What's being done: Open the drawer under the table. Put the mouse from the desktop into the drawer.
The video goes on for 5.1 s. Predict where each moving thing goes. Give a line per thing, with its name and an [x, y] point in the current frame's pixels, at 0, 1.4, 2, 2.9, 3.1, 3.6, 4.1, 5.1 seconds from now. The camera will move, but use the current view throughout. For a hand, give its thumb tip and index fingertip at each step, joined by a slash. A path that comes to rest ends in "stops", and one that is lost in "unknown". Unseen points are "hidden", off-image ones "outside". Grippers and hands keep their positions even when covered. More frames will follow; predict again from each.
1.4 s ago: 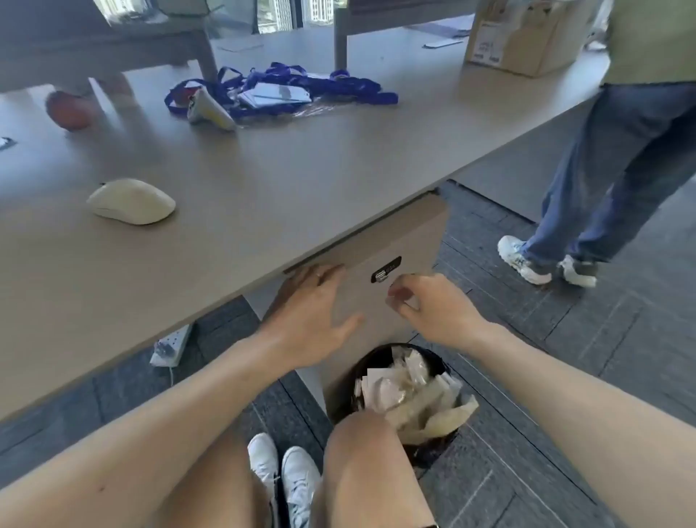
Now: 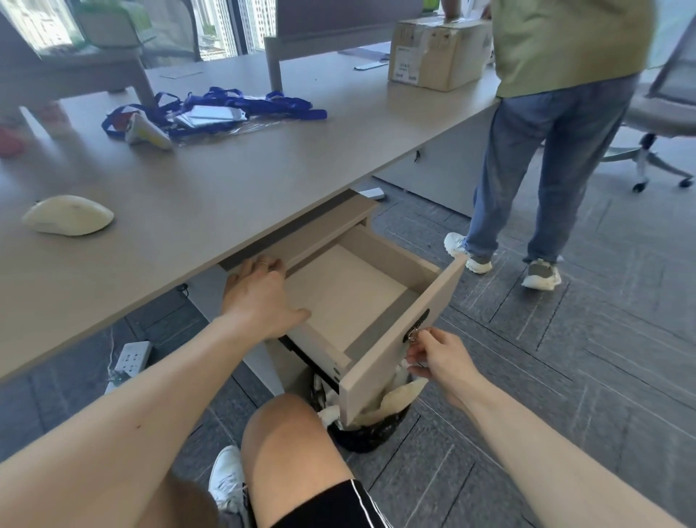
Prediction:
white computer mouse: [67, 216] [67, 216] [67, 216] [45, 216] [51, 213] [191, 174] [364, 213] [337, 278]
left hand: [310, 311]/[280, 263] [212, 225]/[199, 156] outside outside outside [52, 241]/[33, 200] [294, 286]/[283, 259] [270, 297]/[282, 254]
right hand: [419, 335]/[408, 344] [326, 233]/[357, 219] [27, 230]/[30, 183] [44, 228]/[21, 208] [51, 228]/[30, 212] [201, 194]/[180, 166] [368, 229]/[355, 200] [342, 291]/[331, 274]

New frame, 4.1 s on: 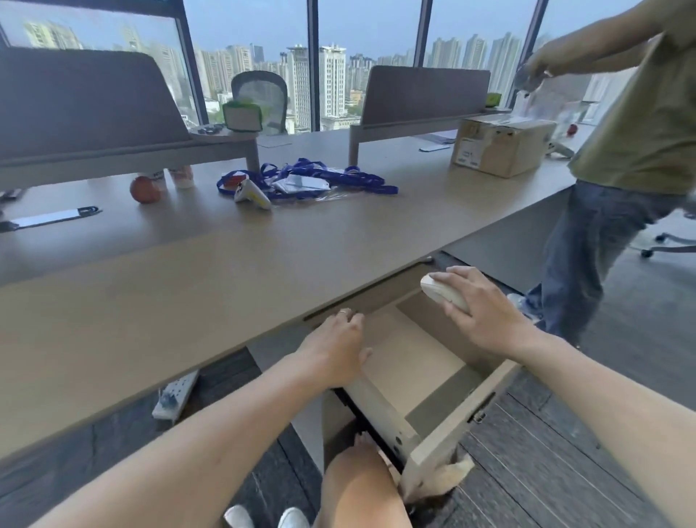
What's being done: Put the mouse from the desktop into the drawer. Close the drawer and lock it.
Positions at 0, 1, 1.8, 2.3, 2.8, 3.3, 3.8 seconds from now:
white computer mouse: [445, 292] [399, 341] [408, 340] [408, 340] [408, 340] hidden hidden
light wooden drawer with lock: [426, 381] [426, 381] [426, 381] [423, 384] [402, 368] [393, 351] [383, 345]
left hand: [369, 347]/[359, 319] [338, 351]/[354, 312] [338, 350]/[357, 312] [391, 354]/[353, 310] [384, 352]/[349, 314] [372, 338]/[355, 315] [331, 347]/[350, 321]
right hand: [443, 304]/[433, 276] [400, 354]/[389, 335] [426, 343]/[424, 310] [486, 378]/[497, 368] [454, 357]/[459, 348] [409, 322]/[424, 317] [396, 306]/[407, 307]

